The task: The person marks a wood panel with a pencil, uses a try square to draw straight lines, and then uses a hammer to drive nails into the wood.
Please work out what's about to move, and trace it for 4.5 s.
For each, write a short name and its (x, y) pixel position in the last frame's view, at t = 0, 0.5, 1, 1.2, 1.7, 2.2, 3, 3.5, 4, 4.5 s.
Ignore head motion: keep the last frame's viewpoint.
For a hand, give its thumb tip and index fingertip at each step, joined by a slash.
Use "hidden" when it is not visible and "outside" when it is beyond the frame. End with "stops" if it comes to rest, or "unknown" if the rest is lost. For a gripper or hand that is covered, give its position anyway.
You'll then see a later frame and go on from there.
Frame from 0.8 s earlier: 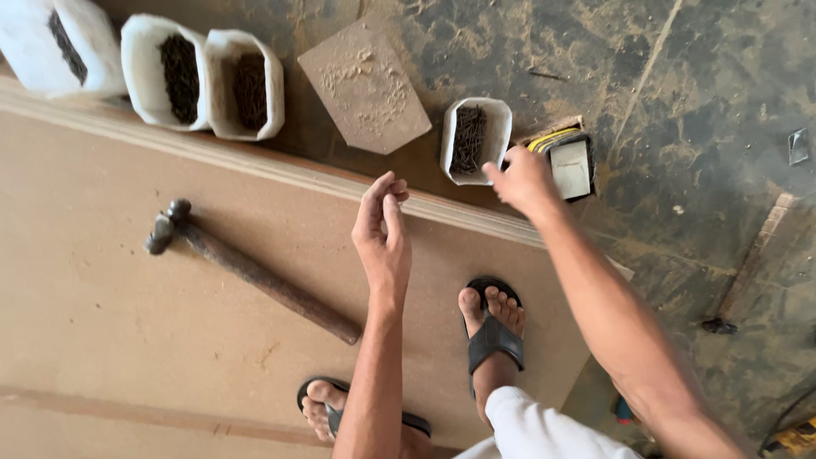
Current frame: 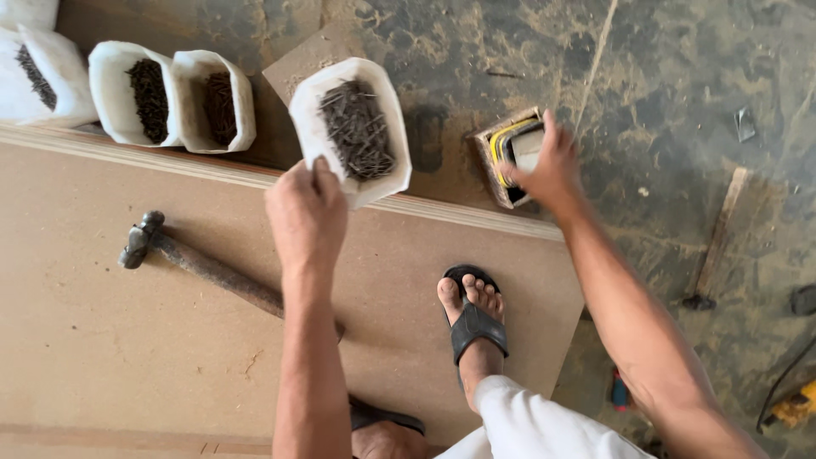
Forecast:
white plastic tub of nails: (351, 131) (167, 140) outside outside outside outside outside stops
crusted angular board with yellow base: (306, 64) (306, 64) (308, 107) (315, 105) outside outside stops
ball-peen hammer with wooden handle: (223, 277) (223, 277) (223, 277) (223, 277) (223, 277) (223, 277) outside outside outside outside
left hand: (320, 163)/(332, 170) (132, 200)/(170, 210) outside outside outside outside outside outside outside outside
right hand: (498, 161)/(551, 104) (496, 176)/(545, 116) (350, 94)/(375, 67) (345, 80)/(349, 65) (66, 311)/(44, 256) outside/(38, 431) (176, 412)/(154, 377) outside (50, 415)/(93, 387) outside

